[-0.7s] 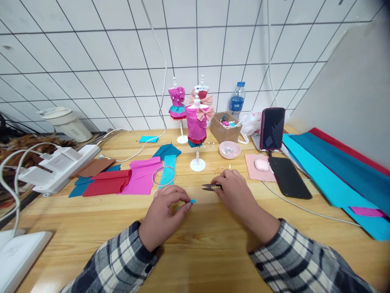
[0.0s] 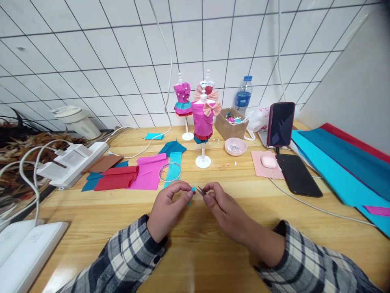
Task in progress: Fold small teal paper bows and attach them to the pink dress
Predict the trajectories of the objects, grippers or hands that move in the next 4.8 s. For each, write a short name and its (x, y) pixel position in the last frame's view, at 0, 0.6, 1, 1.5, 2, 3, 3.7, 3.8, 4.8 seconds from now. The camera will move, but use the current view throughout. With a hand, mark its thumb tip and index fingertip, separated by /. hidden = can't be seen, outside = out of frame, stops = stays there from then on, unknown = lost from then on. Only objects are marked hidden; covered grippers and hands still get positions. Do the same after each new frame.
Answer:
small teal paper bow: (193, 190) (198, 194) (198, 197) (199, 195) (197, 202) (201, 199) (203, 200) (203, 202) (195, 191)
black thread snips: (202, 192) (204, 195) (205, 197) (203, 198) (217, 210) (219, 188) (215, 194) (214, 196) (211, 199)
left hand: (192, 192)/(192, 193) (197, 197)/(197, 198) (196, 197)/(197, 199) (197, 197)/(199, 200) (197, 201)/(201, 198) (204, 204)/(201, 198) (195, 205)/(200, 206) (195, 205)/(200, 206) (192, 193)/(192, 195)
right hand: (205, 196)/(204, 195) (203, 199)/(201, 199) (203, 200)/(203, 203) (202, 201)/(204, 204) (205, 189)/(199, 207) (204, 192)/(210, 195) (198, 207)/(200, 200) (199, 208)/(201, 202) (202, 196)/(202, 199)

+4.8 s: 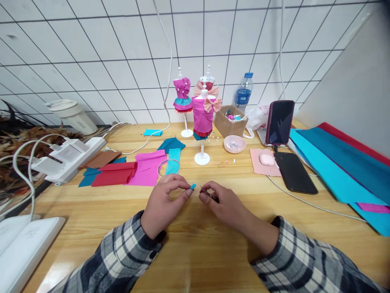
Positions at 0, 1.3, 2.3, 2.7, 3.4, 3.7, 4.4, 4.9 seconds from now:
small teal paper bow: (193, 187) (198, 192) (194, 188) (196, 192) stops
black thread snips: (210, 195) (202, 195) (211, 181) (217, 182) (227, 185) (233, 187) stops
left hand: (190, 189)/(190, 191) (196, 195)/(197, 196) (195, 191)/(195, 189) (195, 194)/(197, 184) (196, 196)/(195, 176) (197, 197)/(195, 177) (202, 198)/(199, 205) (201, 198)/(199, 207)
right hand: (201, 192)/(200, 195) (201, 195)/(207, 207) (209, 183)/(213, 191) (211, 185)/(211, 185) (202, 194)/(201, 188) (204, 194)/(204, 197) (205, 194)/(205, 197) (203, 198)/(202, 197)

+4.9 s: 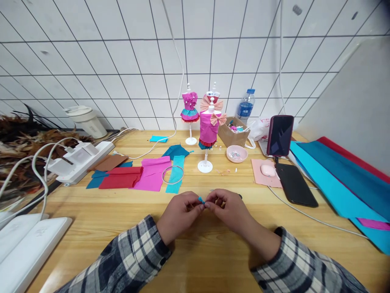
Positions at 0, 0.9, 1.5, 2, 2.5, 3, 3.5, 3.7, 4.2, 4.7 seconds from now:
narrow teal paper strip: (191, 151) (191, 151) (191, 151) (192, 151) (195, 166) (200, 189) (208, 195) (207, 193) (203, 196) (210, 204)
left hand: (204, 205)/(202, 214) (202, 200)/(201, 205) (203, 203)/(203, 205) (188, 152)/(188, 152) (190, 148)/(189, 148) (201, 192)/(196, 185) (203, 198)/(200, 182) (198, 193)/(195, 178) (201, 195)/(198, 179) (203, 200)/(199, 193)
right hand: (207, 205)/(206, 205) (206, 202)/(205, 205) (206, 207)/(206, 208) (210, 202)/(209, 207) (217, 188)/(214, 190) (213, 196)/(208, 187) (214, 194)/(213, 195) (215, 193)/(215, 195) (223, 197)/(215, 181) (211, 205)/(208, 197)

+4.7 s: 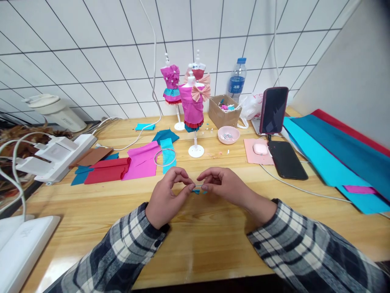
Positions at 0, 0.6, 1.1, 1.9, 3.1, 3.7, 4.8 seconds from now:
narrow teal paper strip: (199, 188) (206, 200) stops
left hand: (192, 185)/(187, 178) (194, 186)/(187, 178) (195, 187)/(187, 177) (196, 186)/(188, 172) (194, 181)/(190, 173) (193, 185)/(193, 187) (195, 190)/(194, 193)
right hand: (201, 189)/(198, 182) (198, 189)/(197, 184) (195, 191)/(192, 176) (197, 192)/(193, 180) (201, 185)/(199, 184) (204, 187)/(200, 187) (199, 191)/(198, 190)

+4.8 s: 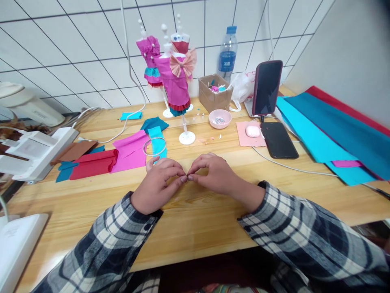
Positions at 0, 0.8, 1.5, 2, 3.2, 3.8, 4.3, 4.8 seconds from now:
small teal paper bow: (187, 178) (185, 170) (184, 167) (187, 169) (188, 170) (188, 174) (185, 167) (189, 168)
left hand: (185, 177)/(185, 180) (182, 171)/(181, 172) (184, 168)/(184, 170) (188, 169)/(186, 172) (187, 172)/(188, 176) (184, 172)/(187, 182) (183, 171)/(182, 173) (185, 171)/(185, 176)

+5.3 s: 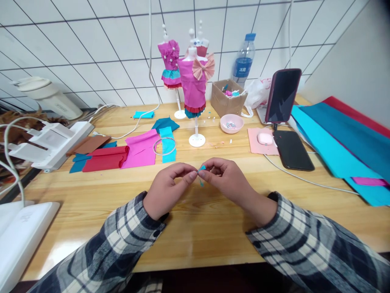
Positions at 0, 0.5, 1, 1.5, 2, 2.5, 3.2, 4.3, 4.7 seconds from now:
small teal paper bow: (202, 168) (199, 169) (198, 170) (200, 170) (199, 175) (194, 191) (200, 178) (195, 190) (197, 173)
left hand: (197, 173)/(198, 176) (196, 173)/(195, 175) (197, 172)/(195, 171) (198, 172)/(195, 171) (198, 179)/(196, 177) (186, 185)/(191, 186) (198, 181)/(203, 182) (197, 192)/(194, 194) (201, 179)/(197, 177)
right hand: (198, 174)/(201, 173) (198, 174)/(199, 174) (199, 176)/(199, 176) (198, 176)/(201, 179) (201, 180)/(202, 181) (203, 186)/(198, 183) (206, 177)/(203, 178) (197, 189)/(197, 188) (199, 176)/(202, 176)

